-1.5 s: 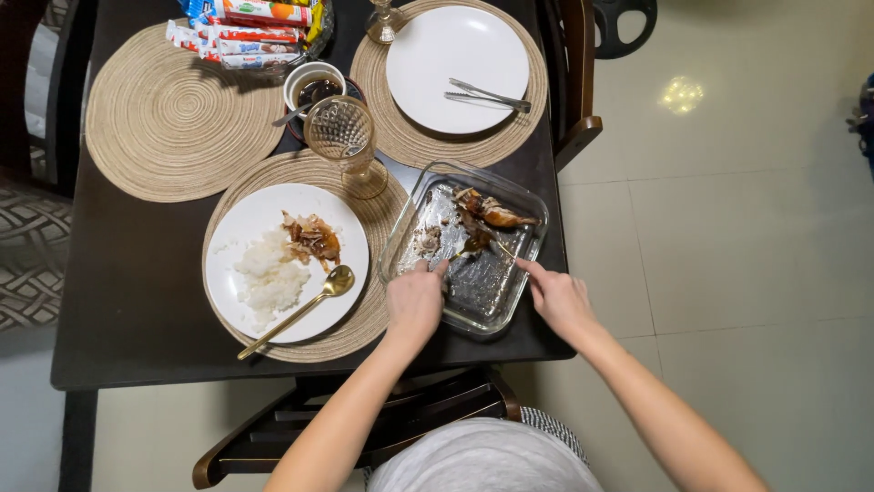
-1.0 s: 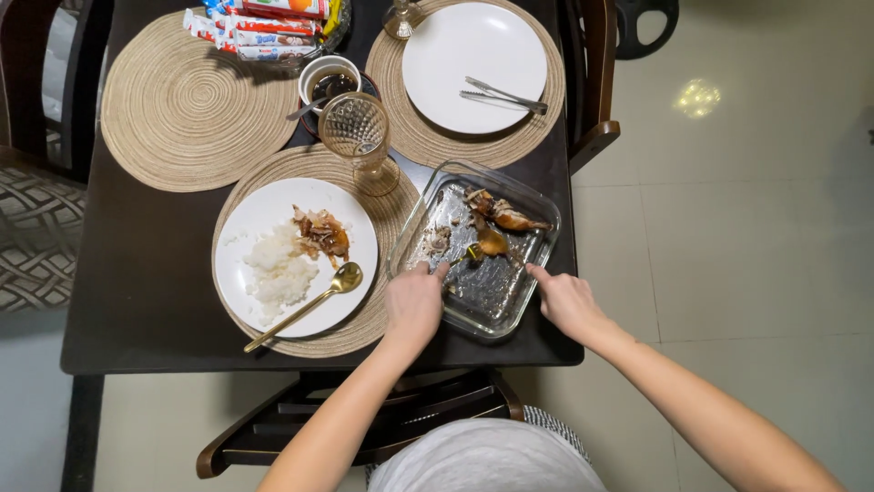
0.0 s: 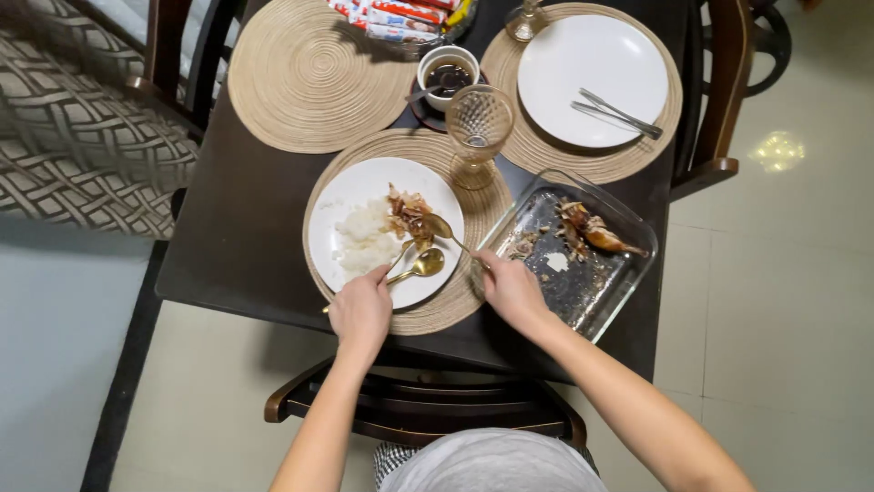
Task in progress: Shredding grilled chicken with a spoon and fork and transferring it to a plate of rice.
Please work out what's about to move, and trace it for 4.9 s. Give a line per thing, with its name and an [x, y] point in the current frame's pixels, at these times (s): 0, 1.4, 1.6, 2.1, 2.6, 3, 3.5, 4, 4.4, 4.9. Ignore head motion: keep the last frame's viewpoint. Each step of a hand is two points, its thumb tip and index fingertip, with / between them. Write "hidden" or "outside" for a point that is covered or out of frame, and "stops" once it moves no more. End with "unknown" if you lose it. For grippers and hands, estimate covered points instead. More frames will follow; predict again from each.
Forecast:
gold fork: [395, 262] [388, 249] [386, 247] [378, 248] [394, 244] [397, 244] [395, 246] [376, 253] stops
gold spoon: [462, 245] [449, 232] [455, 229] [438, 240] [453, 230] [454, 229] [447, 228] [456, 220] [445, 241] [443, 240]
left hand: [382, 279]/[386, 269] [373, 272]/[380, 254] [374, 274]/[378, 253] [369, 273]/[372, 252] [387, 269]/[390, 247] [387, 271]/[392, 248] [384, 273]/[389, 250] [364, 268]/[368, 257] [368, 277]/[373, 262] [372, 277]/[377, 256]
right hand: [484, 272]/[475, 253] [482, 262]/[466, 236] [488, 253]/[468, 233] [472, 268]/[448, 247] [481, 260]/[465, 239] [486, 256]/[467, 237] [479, 259]/[463, 233] [481, 248]/[466, 231] [468, 263]/[455, 249] [462, 263]/[452, 248]

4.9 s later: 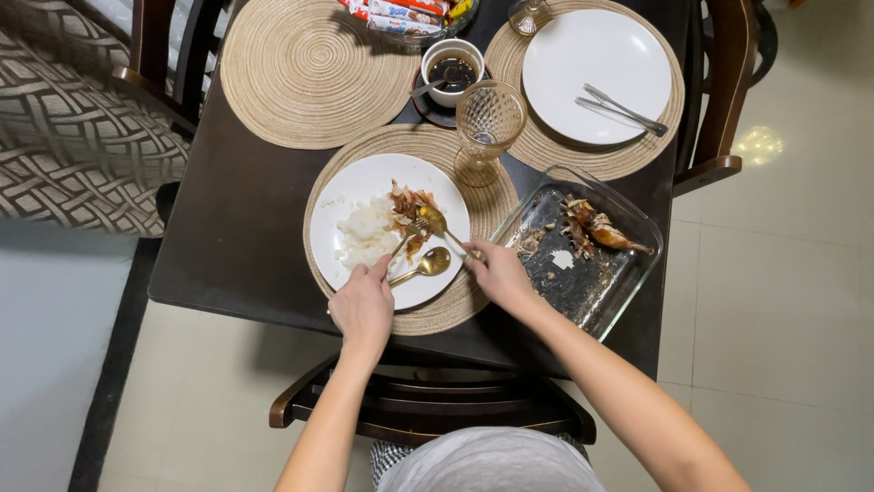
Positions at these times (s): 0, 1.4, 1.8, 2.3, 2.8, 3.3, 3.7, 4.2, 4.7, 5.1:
gold fork: [395, 253] [500, 268] [515, 252] [514, 240] [399, 246] [499, 250] [543, 251] [541, 259] [530, 280] [494, 275]
gold spoon: [455, 239] [580, 249] [583, 247] [565, 252] [450, 237] [574, 254] [595, 286] [600, 256] [610, 257] [566, 275]
left hand: [384, 276]/[389, 255] [474, 290]/[486, 273] [491, 272]/[505, 253] [491, 266]/[501, 244] [389, 273]/[391, 252] [476, 276]/[487, 256] [517, 269]/[532, 253] [514, 283]/[530, 262] [508, 303]/[515, 287] [476, 294]/[481, 283]
right hand: [474, 262]/[463, 246] [590, 282]/[588, 263] [592, 278]/[591, 258] [573, 282]/[567, 264] [466, 260]/[460, 242] [578, 288]/[581, 266] [608, 318]/[610, 299] [623, 291]/[613, 268] [628, 287]/[620, 267] [578, 308]/[573, 287]

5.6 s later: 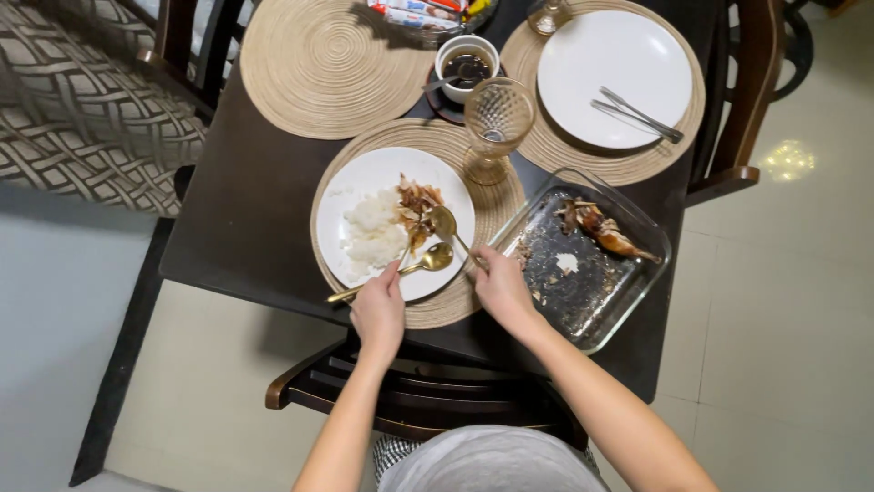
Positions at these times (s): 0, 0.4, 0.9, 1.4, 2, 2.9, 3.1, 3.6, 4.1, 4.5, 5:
gold fork: [404, 257] [394, 252] [391, 247] [396, 239] [387, 253] [387, 243] [390, 241] [392, 242] [455, 263] [495, 277] [532, 223]
gold spoon: [462, 243] [459, 234] [447, 239] [453, 232] [454, 229] [462, 225] [459, 236] [459, 239] [515, 269] [562, 293] [595, 249]
left hand: [395, 275]/[397, 263] [376, 283]/[383, 264] [375, 278]/[382, 254] [382, 267]/[388, 244] [373, 281]/[379, 258] [373, 273]/[378, 249] [378, 271]/[380, 248] [378, 265]/[384, 249] [439, 285]/[448, 265] [473, 300]/[484, 281] [508, 253]/[524, 228]
right hand: [476, 266]/[472, 248] [489, 273]/[475, 248] [476, 278]/[460, 248] [486, 276]/[466, 244] [482, 269]/[465, 239] [485, 256]/[474, 234] [475, 259]/[466, 243] [469, 263]/[467, 248] [526, 303]/[523, 281] [572, 324]/[572, 303] [600, 277]/[603, 258]

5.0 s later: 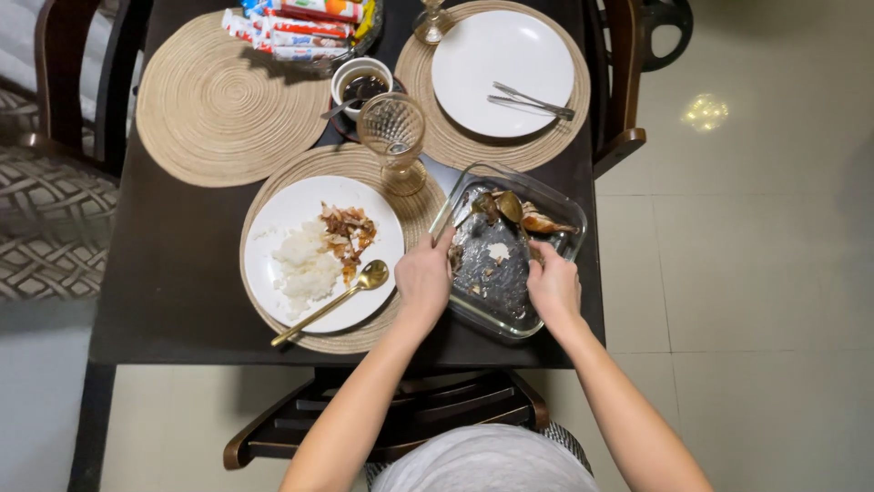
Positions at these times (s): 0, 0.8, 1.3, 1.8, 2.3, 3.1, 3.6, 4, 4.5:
gold fork: [457, 223] [459, 234] [442, 225] [488, 240] [497, 250] [487, 239] [488, 257] [457, 243] [468, 247]
gold spoon: [524, 235] [511, 242] [524, 235] [572, 232] [554, 262] [561, 256] [553, 225] [533, 235] [527, 240]
grilled chicken leg: [534, 219] [534, 219] [534, 219] [534, 219] [520, 230] [517, 218] [511, 213] [491, 215] [486, 221]
left hand: [442, 256]/[451, 229] [444, 266]/[448, 244] [423, 260]/[430, 235] [474, 269]/[484, 241] [472, 281]/[486, 254] [471, 268]/[480, 242] [469, 286]/[478, 263] [445, 271]/[449, 247] [455, 273]/[462, 257]
right hand: [534, 261]/[534, 242] [525, 266]/[523, 249] [534, 264]/[533, 245] [580, 261]/[582, 242] [570, 300]/[562, 273] [574, 278]/[570, 260] [571, 257]/[566, 236] [557, 261]/[546, 239] [553, 269]/[539, 249]

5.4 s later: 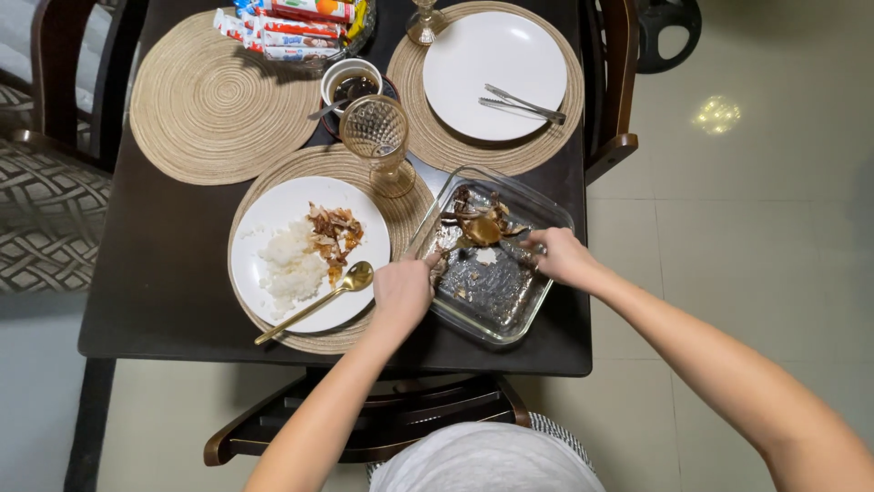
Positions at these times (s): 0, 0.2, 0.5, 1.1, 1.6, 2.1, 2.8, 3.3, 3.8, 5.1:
gold fork: [440, 260] [441, 259] [436, 263] [411, 283] [327, 286] [314, 269] [314, 268] [317, 282] [311, 272] [300, 272]
gold spoon: [513, 241] [514, 246] [503, 245] [497, 233] [381, 251] [375, 242] [374, 240] [373, 236] [377, 245] [375, 231]
left hand: [419, 275]/[436, 257] [421, 279]/[434, 262] [416, 288]/[432, 266] [395, 303]/[406, 286] [314, 297]/[321, 288] [289, 299]/[304, 273] [300, 299]/[307, 274] [304, 319]/[309, 290] [299, 311]/[300, 284] [286, 303]/[292, 279]
right hand: [536, 251]/[521, 239] [537, 266]/[527, 254] [542, 271]/[513, 243] [519, 257]/[504, 238] [411, 277]/[394, 256] [415, 267]/[398, 246] [408, 262]/[392, 241] [412, 265]/[390, 242] [415, 282]/[394, 254] [414, 265]/[390, 241]

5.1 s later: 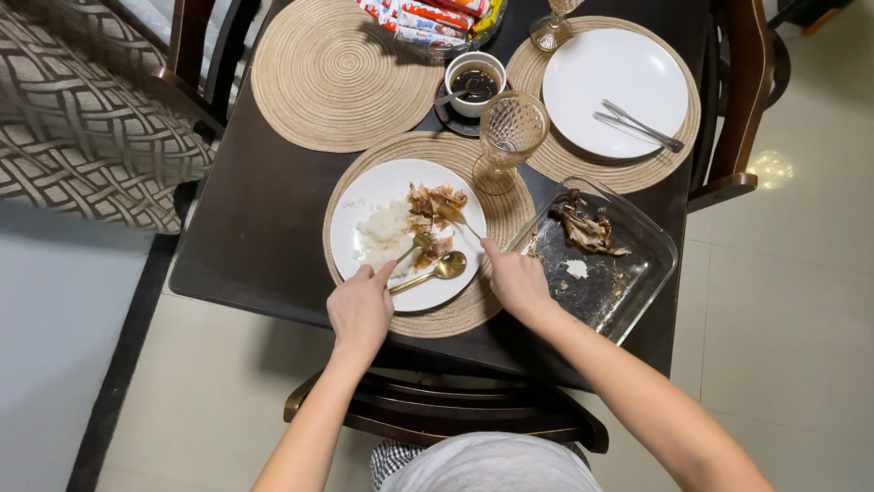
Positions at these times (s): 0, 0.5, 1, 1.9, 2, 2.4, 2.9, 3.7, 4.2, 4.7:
gold fork: [402, 257] [411, 268] [414, 258] [542, 257] [540, 260] [533, 273] [549, 274] [522, 290] [406, 270] [403, 266]
gold spoon: [471, 230] [469, 247] [474, 255] [597, 257] [596, 253] [605, 255] [604, 273] [604, 295] [470, 261] [485, 248]
left hand: [383, 285]/[393, 263] [400, 300]/[404, 272] [397, 290]/[403, 267] [522, 283]/[534, 259] [517, 293]/[529, 266] [510, 307]/[523, 280] [521, 303]/[535, 277] [508, 311]/[509, 297] [397, 290]/[397, 278] [391, 281]/[396, 268]
right hand: [505, 270]/[484, 242] [498, 289]/[485, 263] [498, 291]/[484, 270] [617, 294]/[604, 261] [616, 290]/[602, 259] [622, 280]/[611, 261] [625, 319]/[612, 281] [617, 322]/[615, 302] [494, 288]/[483, 268] [502, 283]/[494, 261]

